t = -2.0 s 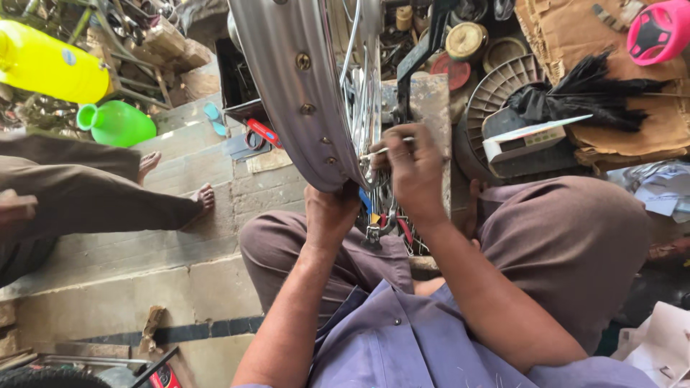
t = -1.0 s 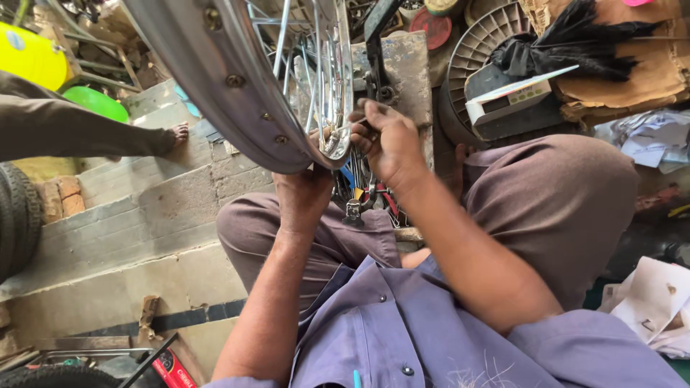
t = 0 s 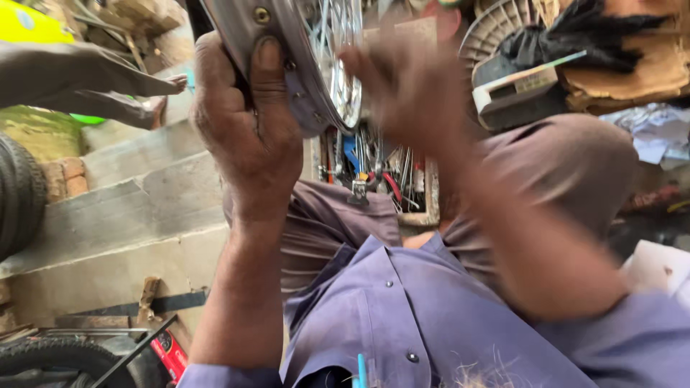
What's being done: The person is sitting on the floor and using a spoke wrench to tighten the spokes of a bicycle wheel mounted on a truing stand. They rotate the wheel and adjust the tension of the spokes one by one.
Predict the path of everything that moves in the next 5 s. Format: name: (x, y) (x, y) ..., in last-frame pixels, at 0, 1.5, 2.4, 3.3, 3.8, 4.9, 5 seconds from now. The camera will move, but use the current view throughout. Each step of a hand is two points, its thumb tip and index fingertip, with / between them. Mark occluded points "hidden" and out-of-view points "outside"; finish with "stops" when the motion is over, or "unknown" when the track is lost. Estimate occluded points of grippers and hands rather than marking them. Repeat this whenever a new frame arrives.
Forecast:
silver spoked wheel: (293, 43) outside outside (271, 23) (247, 15) outside outside
small metal spoke wrench: hidden hidden hidden (365, 103) (348, 119) stops
left hand: (266, 56)/(265, 78) (299, 36)/(296, 52) (344, 118)/(343, 117) (314, 128)/(317, 127) (319, 142)/(325, 135) (305, 96)/(311, 86) (305, 90)/(310, 84)
right hand: (309, 34)/(334, 56) (351, 60)/(350, 66) (382, 85)/(383, 96) (384, 114)/(384, 112) (357, 125)/(358, 126) (343, 89)/(361, 97) (346, 97)/(358, 102)

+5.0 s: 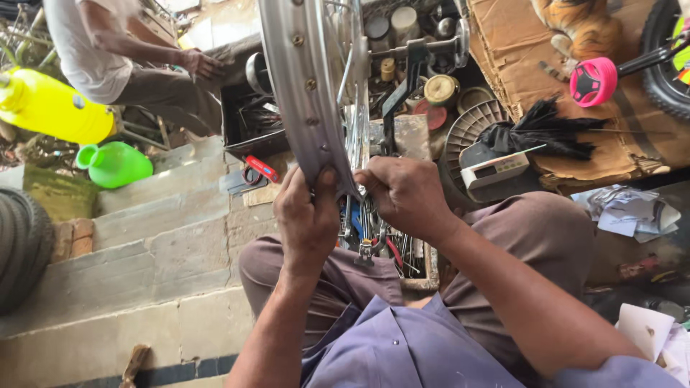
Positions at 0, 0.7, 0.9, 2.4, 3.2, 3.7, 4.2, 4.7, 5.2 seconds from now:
silver spoked wheel: (313, 75) (309, 85) (306, 84) (278, 104) (260, 116) (263, 122) (253, 111) (281, 88) (286, 76)
small metal spoke wrench: (362, 190) (368, 187) (371, 191) (353, 178) (362, 174) (339, 182) (352, 182) (342, 197) (360, 189)
left hand: (325, 167)/(329, 163) (340, 183)/(340, 173) (339, 187)/(335, 170) (306, 213)/(314, 196) (316, 222)/(305, 199) (315, 218)/(304, 195) (317, 220)/(313, 204) (333, 215)/(334, 205) (331, 211)/(334, 197)
right hand: (357, 173)/(367, 178) (370, 184)/(371, 170) (379, 185)/(377, 171) (359, 163)/(351, 157) (379, 156)/(372, 151) (342, 168)/(333, 164) (351, 174)/(349, 166) (346, 195)/(347, 188) (363, 178)/(359, 173)

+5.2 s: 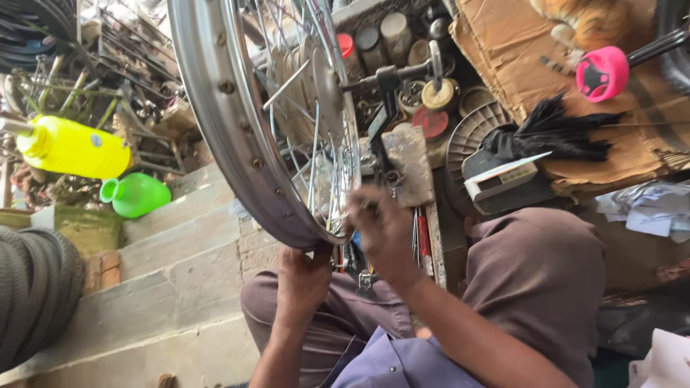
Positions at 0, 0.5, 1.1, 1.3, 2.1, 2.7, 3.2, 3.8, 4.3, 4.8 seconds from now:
silver spoked wheel: (270, 108) (276, 127) (282, 134) (278, 138) (266, 148) (268, 145) (263, 129) (249, 155) (249, 160) (245, 169)
small metal spoke wrench: (354, 216) (362, 202) (364, 202) (355, 222) (343, 229) (352, 204) (340, 224) (361, 203) (342, 230) (328, 225)
left hand: (328, 239)/(331, 223) (332, 241)/(337, 235) (336, 235)/(337, 231) (339, 231)/(339, 227) (326, 238)/(325, 239) (337, 232)/(332, 219) (336, 233)/(334, 218) (324, 242)/(316, 216) (324, 236)/(314, 215) (309, 243)/(295, 227)
right hand: (356, 205)/(352, 199) (370, 187)/(365, 180) (378, 186)/(374, 180) (351, 223)/(343, 212) (334, 232)/(327, 221) (378, 172)/(362, 174) (353, 211)/(341, 201) (394, 185)/(380, 180) (333, 235)/(327, 226) (338, 213)/(326, 206)

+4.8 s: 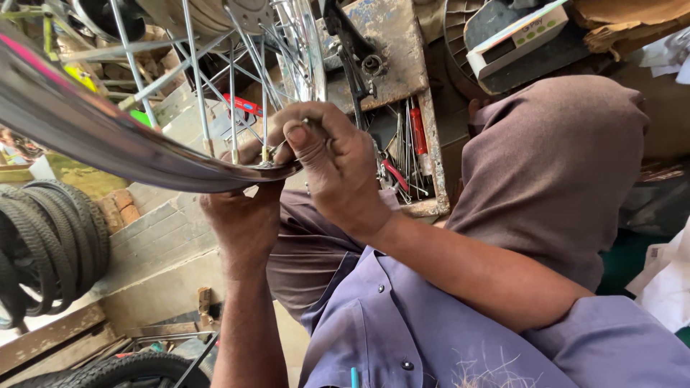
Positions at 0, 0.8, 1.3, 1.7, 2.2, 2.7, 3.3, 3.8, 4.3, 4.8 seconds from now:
silver spoked wheel: (172, 86) (232, 82) (210, 103) (215, 87) (208, 79) (205, 67) (190, 68) (222, 49) (228, 37) (229, 30)
small metal spoke wrench: (282, 145) (334, 129) (335, 118) (358, 100) (344, 119) (315, 107) (320, 113) (330, 115) (342, 108) (350, 98)
left hand: (280, 164)/(260, 148) (319, 152)/(309, 132) (341, 177)/(304, 140) (305, 146)/(298, 116) (303, 151)/(303, 120) (304, 158)/(295, 134) (298, 160)/(294, 139) (309, 157)/(311, 145) (317, 152)/(312, 142) (317, 149)/(313, 141)
right hand: (289, 130)/(277, 120) (341, 125)/(337, 105) (344, 79)/(333, 77) (387, 64)/(382, 53) (362, 98)/(356, 84) (315, 79)/(302, 73) (316, 88)/(310, 80) (327, 86)/(319, 84) (349, 86)/(345, 82) (368, 67)/(363, 59)

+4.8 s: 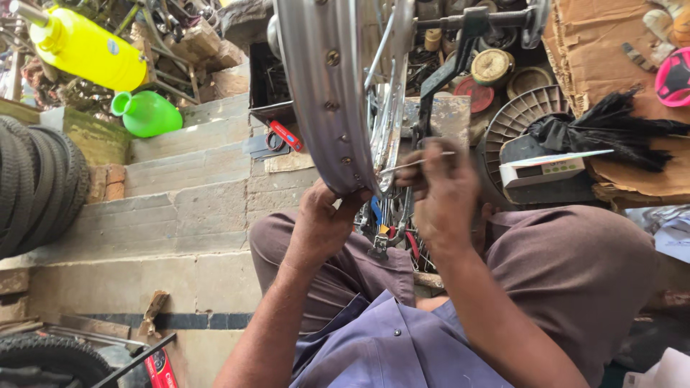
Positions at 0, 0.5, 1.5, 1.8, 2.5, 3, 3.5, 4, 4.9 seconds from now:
silver spoked wheel: (343, 81) (351, 78) (369, 69) (363, 81) (347, 92) (340, 100) (345, 88) (345, 72) (327, 95)
small metal spoke wrench: (410, 164) (413, 162) (414, 176) (419, 169) (403, 172) (388, 184) (404, 182) (399, 163) (394, 172)
left hand: (369, 193)/(367, 185) (370, 193)/(372, 182) (380, 186)/(379, 172) (375, 189)/(372, 177) (371, 189)/(370, 177) (368, 191)/(370, 176) (371, 191)/(371, 182) (371, 191)/(371, 176) (361, 192)/(365, 180)
right hand: (434, 147)/(432, 140) (434, 139)/(432, 131) (410, 171)/(413, 165) (425, 161)/(424, 156) (410, 164)/(406, 162) (407, 174)/(403, 167) (404, 175)/(409, 160) (409, 146)/(399, 139) (405, 156)/(400, 148)

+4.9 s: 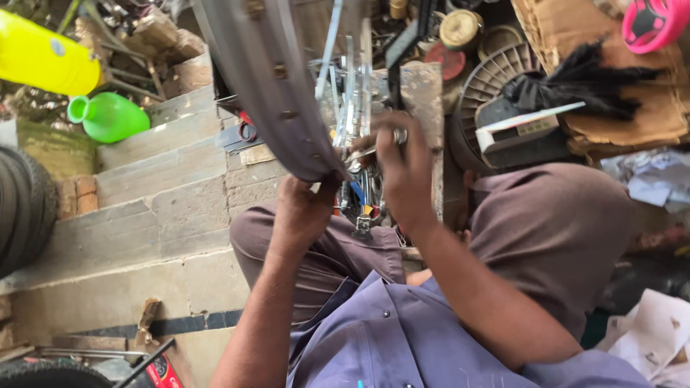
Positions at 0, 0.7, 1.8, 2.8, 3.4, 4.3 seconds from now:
silver spoked wheel: (289, 75) (271, 78) (287, 89) (302, 80) (282, 88) (266, 92)
small metal spoke wrench: (369, 150) (361, 147) (377, 150) (379, 150) (382, 132) (351, 162)
right hand: (378, 131)/(372, 124) (374, 116)/(367, 112) (395, 139)/(394, 135) (389, 140)/(385, 131) (404, 120)/(396, 109) (365, 167)/(365, 163)

